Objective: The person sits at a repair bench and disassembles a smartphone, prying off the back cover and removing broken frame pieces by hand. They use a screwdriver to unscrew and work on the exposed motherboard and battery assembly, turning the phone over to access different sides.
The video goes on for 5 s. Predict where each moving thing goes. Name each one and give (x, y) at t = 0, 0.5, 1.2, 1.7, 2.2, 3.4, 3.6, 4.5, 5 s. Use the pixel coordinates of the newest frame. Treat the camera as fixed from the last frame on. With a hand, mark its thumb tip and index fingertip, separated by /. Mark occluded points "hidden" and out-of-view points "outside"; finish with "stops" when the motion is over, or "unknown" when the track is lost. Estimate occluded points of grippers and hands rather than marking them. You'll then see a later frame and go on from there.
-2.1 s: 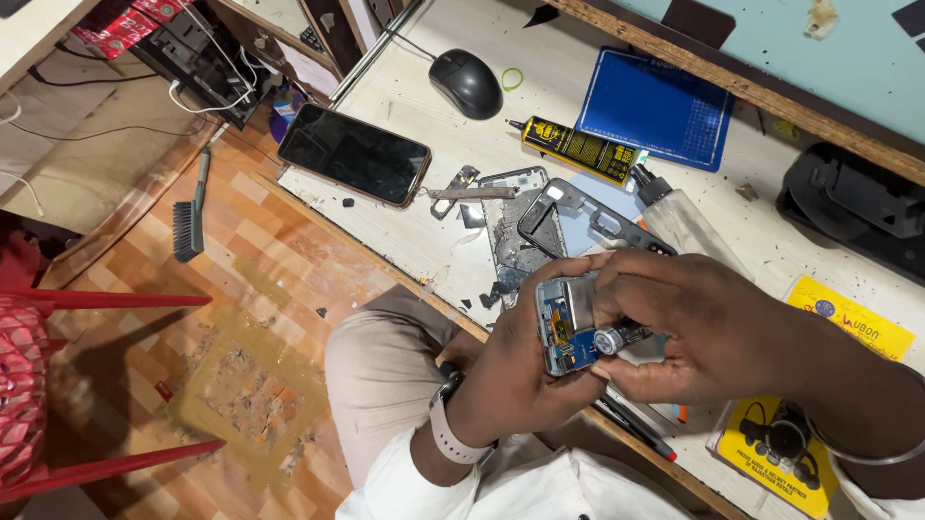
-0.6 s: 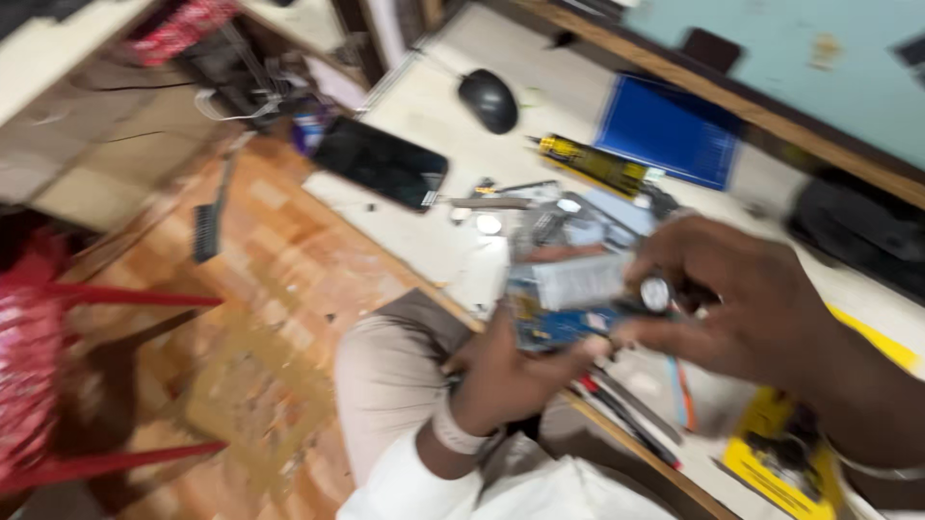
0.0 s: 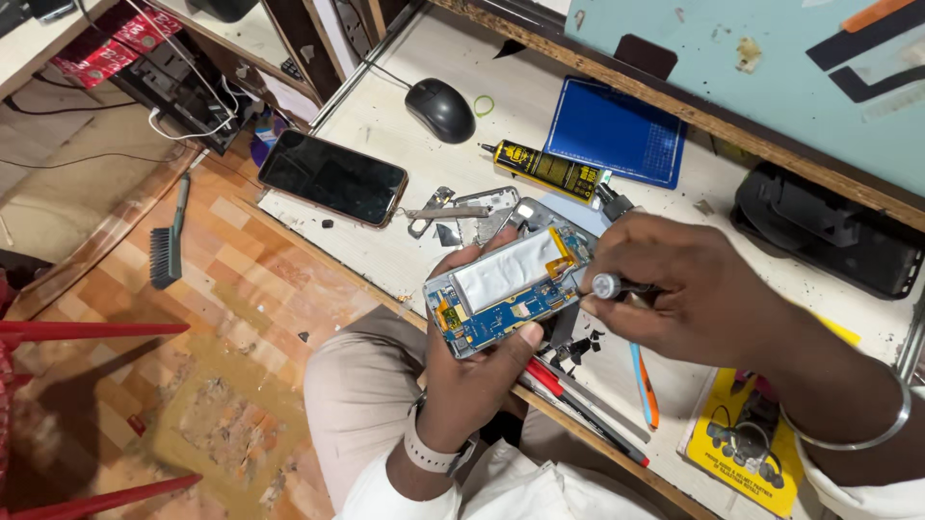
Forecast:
opened smartphone chassis with silver battery: (509, 286) (509, 287) (481, 272) stops
silver precision screwdriver: (617, 289) (588, 310) (651, 247) (606, 249) (600, 248) (601, 266) (594, 262) (589, 262) (628, 237)
blue phone motherboard: (513, 311) (513, 319) (484, 295) stops
left hand: (537, 327)/(478, 245) (541, 330)/(482, 252) (497, 308)/(447, 242) (493, 308)/(445, 241) (486, 304)/(443, 240) (491, 312)/(451, 241) (492, 311)/(450, 240) (484, 309)/(442, 241) (503, 312)/(448, 241)
right hand: (592, 313)/(584, 282) (588, 321)/(572, 289) (662, 228)/(642, 240) (627, 248)/(638, 222) (622, 250)/(624, 228) (639, 267)/(634, 252) (638, 257)/(621, 241) (632, 259)/(627, 252) (654, 235)/(650, 201)

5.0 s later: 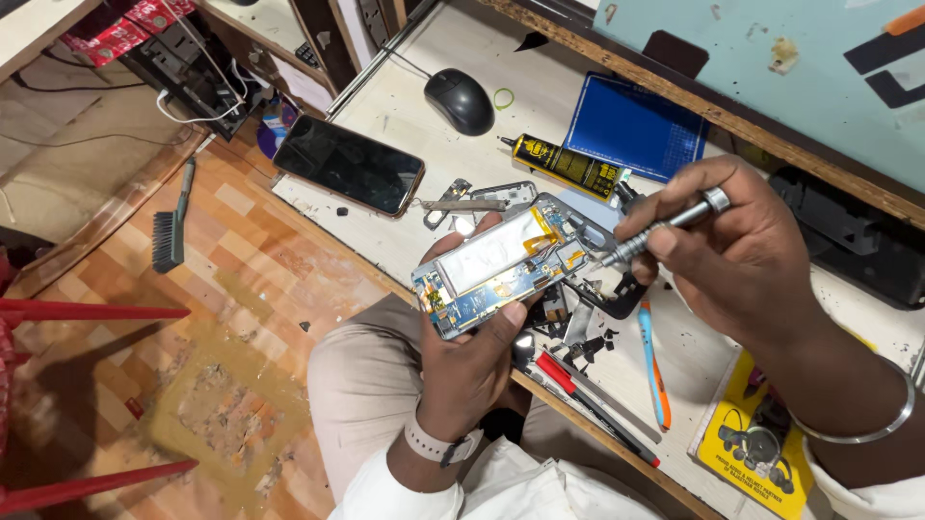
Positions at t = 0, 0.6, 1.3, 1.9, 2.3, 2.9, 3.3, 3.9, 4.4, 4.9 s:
opened smartphone chassis with silver battery: (496, 263) (513, 273) (526, 278) (559, 288) (566, 293) (559, 295) (558, 300) (547, 288) (558, 296) (562, 295)
silver precision screwdriver: (647, 237) (632, 287) (624, 288) (583, 352) (589, 353) (600, 345) (588, 349) (586, 330) (593, 338) (592, 342)
blue phone motherboard: (499, 290) (517, 302) (529, 311) (548, 340) (558, 345) (557, 337) (556, 339) (552, 322) (559, 340) (561, 341)
left hand: (519, 307)/(465, 233) (539, 316)/(482, 237) (552, 324)/(498, 247) (591, 353)/(533, 259) (599, 360)/(546, 264) (586, 347)/(546, 258) (585, 349)/(546, 263) (585, 340)/(538, 256) (593, 346)/(540, 261) (580, 350)/(540, 263)
right hand: (674, 235)/(672, 201) (588, 302)/(589, 274) (567, 334)/(586, 293) (565, 369)/(554, 319) (566, 379)/(566, 326) (575, 366)/(560, 319) (577, 360)/(566, 320) (577, 349)/(553, 299) (573, 362)/(561, 317) (578, 363)/(566, 323)

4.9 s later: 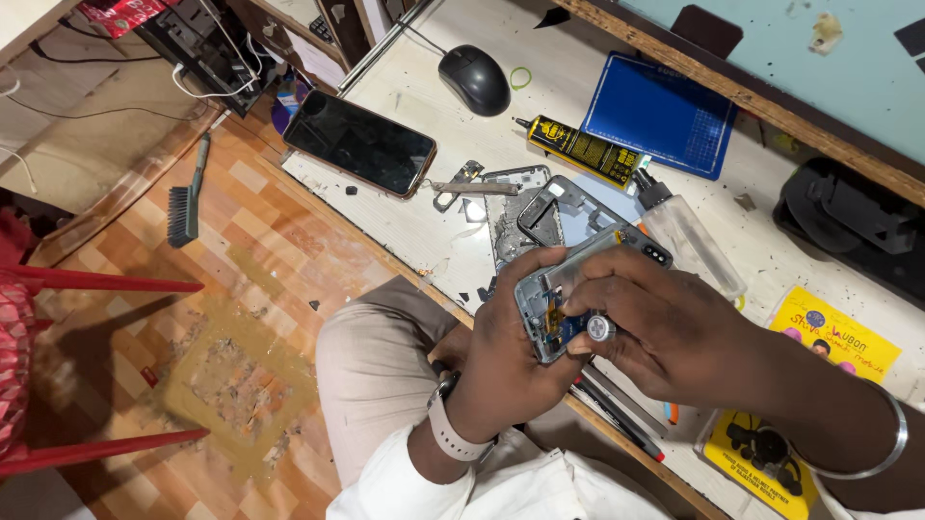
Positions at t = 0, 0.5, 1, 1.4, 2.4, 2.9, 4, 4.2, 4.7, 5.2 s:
opened smartphone chassis with silver battery: (572, 282) (570, 282) (573, 281) (574, 281) (572, 289) (564, 283) (571, 309) (572, 310) (574, 292) (568, 281)
silver precision screwdriver: (601, 331) (605, 326) (605, 329) (601, 332) (606, 338) (622, 324) (630, 304) (634, 305) (656, 288) (617, 318)
blue phone motherboard: (569, 329) (572, 324) (574, 329) (573, 332) (570, 339) (573, 324) (580, 340) (583, 341) (593, 329) (577, 325)
left hand: (589, 339)/(552, 248) (583, 341)/(551, 245) (582, 343)/(551, 245) (582, 345)/(558, 247) (597, 346)/(567, 255) (602, 342)/(559, 246) (614, 353)/(587, 260) (614, 352)/(588, 260) (598, 351)/(573, 251) (603, 343)/(556, 245)
right hand: (586, 352)/(576, 310) (593, 351)/(574, 303) (604, 351)/(577, 308) (597, 352)/(578, 311) (599, 355)/(592, 318) (594, 355)/(574, 284) (598, 334)/(588, 308) (602, 335)/(598, 313) (616, 319)/(601, 294) (588, 376)/(574, 301)

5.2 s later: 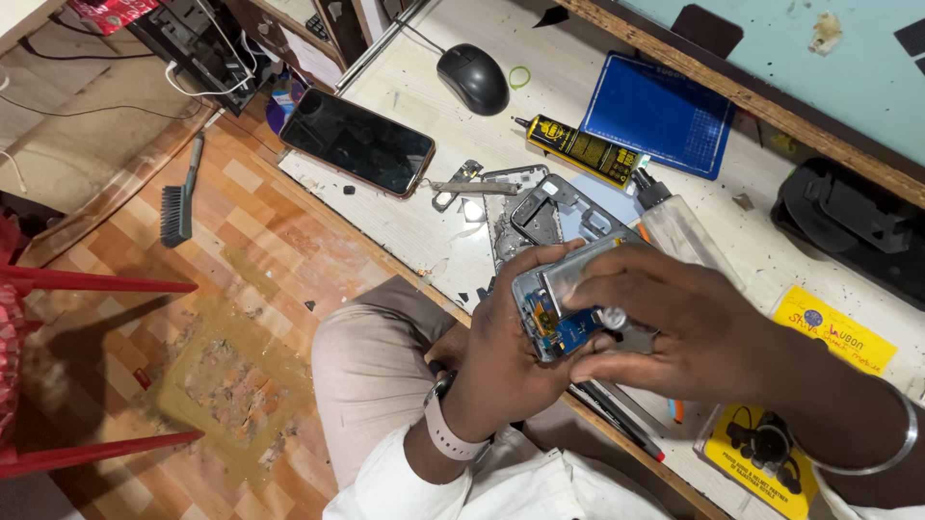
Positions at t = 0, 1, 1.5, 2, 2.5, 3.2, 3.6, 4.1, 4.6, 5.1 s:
opened smartphone chassis with silver battery: (569, 283) (540, 272) (528, 262) (505, 261) (478, 205) (545, 205) (544, 202) (546, 195) (538, 198) (543, 207)
silver precision screwdriver: (619, 321) (723, 246) (729, 246) (735, 247) (687, 245) (644, 245) (645, 231) (636, 236) (635, 241) (633, 248)
blue phone motherboard: (578, 328) (651, 252) (668, 252) (648, 219) (594, 278) (542, 318) (545, 313) (548, 307) (549, 313) (549, 320)
left hand: (604, 346)/(557, 246) (581, 312)/(515, 236) (570, 301)/(496, 232) (541, 303)/(462, 238) (455, 245)/(451, 200) (530, 236)/(514, 173) (559, 251)/(509, 163) (553, 240)/(508, 152) (543, 235)/(503, 169) (547, 240)/(513, 164)
right hand: (589, 380)/(575, 303) (670, 279)/(668, 223) (646, 285)/(653, 200) (682, 217)/(669, 169) (648, 280)/(622, 235) (606, 254)/(590, 242) (595, 257)/(599, 224) (585, 259)/(593, 227) (612, 257)/(591, 230) (615, 265)/(613, 253)

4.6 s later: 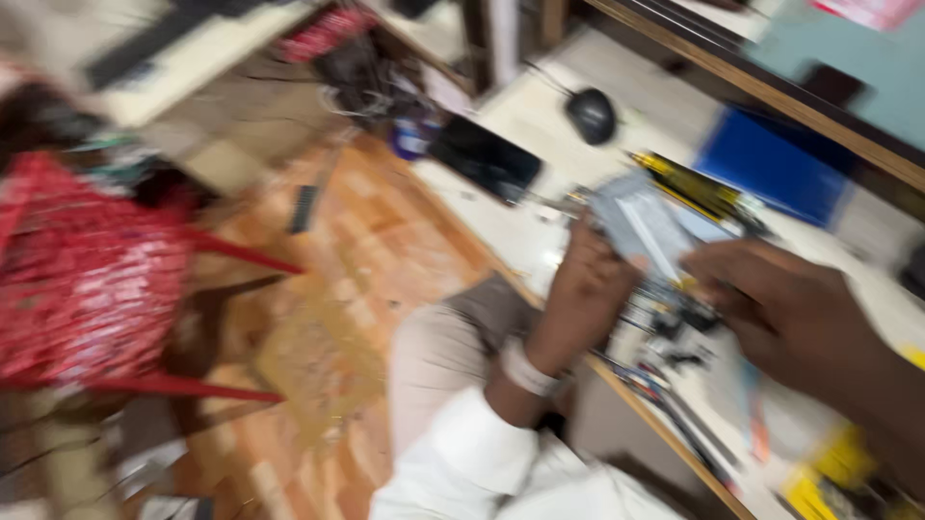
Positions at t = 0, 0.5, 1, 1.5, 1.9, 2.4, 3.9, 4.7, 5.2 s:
silver precision screwdriver: (737, 286) (735, 289) (684, 311) (758, 247) (794, 257) (778, 263) (779, 256) (722, 316) (751, 281)
blue phone motherboard: (637, 340) (637, 345) (631, 328) (627, 340) (627, 343) stops
right hand: (711, 297)/(692, 267) (713, 304)/(712, 292) (681, 340)/(684, 287) (765, 258)/(748, 267) (826, 243)/(784, 248) (806, 264)/(778, 253) (768, 269)/(746, 253) (686, 335)/(681, 278) (701, 289)/(700, 285)

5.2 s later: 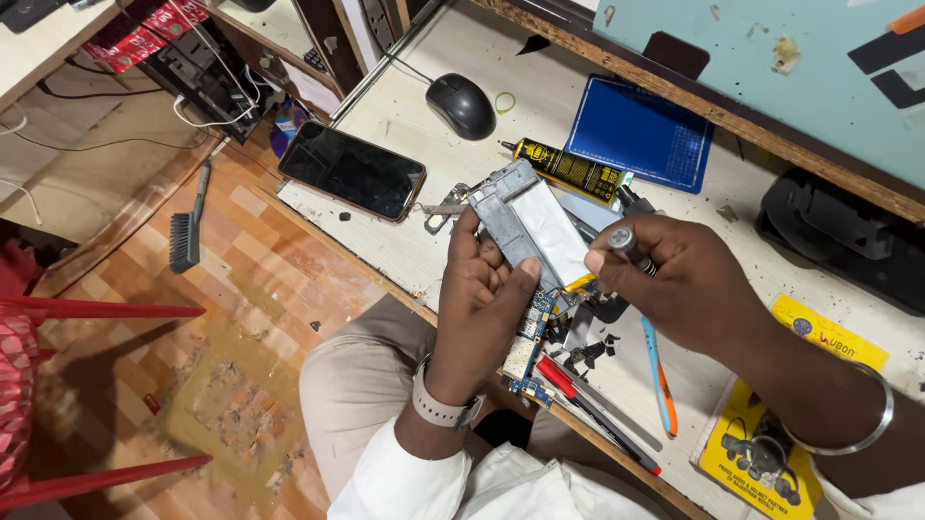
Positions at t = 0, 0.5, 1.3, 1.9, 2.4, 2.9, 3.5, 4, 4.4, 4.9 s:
opened smartphone chassis with silver battery: (535, 228) (536, 232) (560, 236) (577, 246) (589, 240) (639, 185) (604, 215) (582, 264) (586, 255) (584, 252)
silver precision screwdriver: (633, 253) (630, 252) (630, 235) (633, 219) (653, 217) (709, 176) (666, 209) (634, 235) (639, 221) (639, 218)
blue phone motherboard: (528, 345) (533, 351) (528, 343) (546, 353) (547, 349) (564, 239) (528, 257) (553, 277) (556, 260) (553, 264)
left hand: (534, 266)/(494, 192) (537, 266)/(505, 191) (544, 266)/(523, 190) (555, 274)/(550, 213) (553, 281)/(535, 201) (561, 306)/(549, 228) (529, 295)/(529, 240) (530, 275)/(539, 265) (532, 276)/(542, 259) (556, 311)/(564, 287)
right hand: (591, 268)/(590, 264) (588, 273)/(589, 254) (587, 258)/(587, 249) (601, 245)/(593, 249) (617, 238)/(618, 247) (667, 185)/(669, 189) (633, 223)/(614, 215) (605, 258)/(597, 259) (614, 238)/(598, 243) (617, 234)/(601, 242)

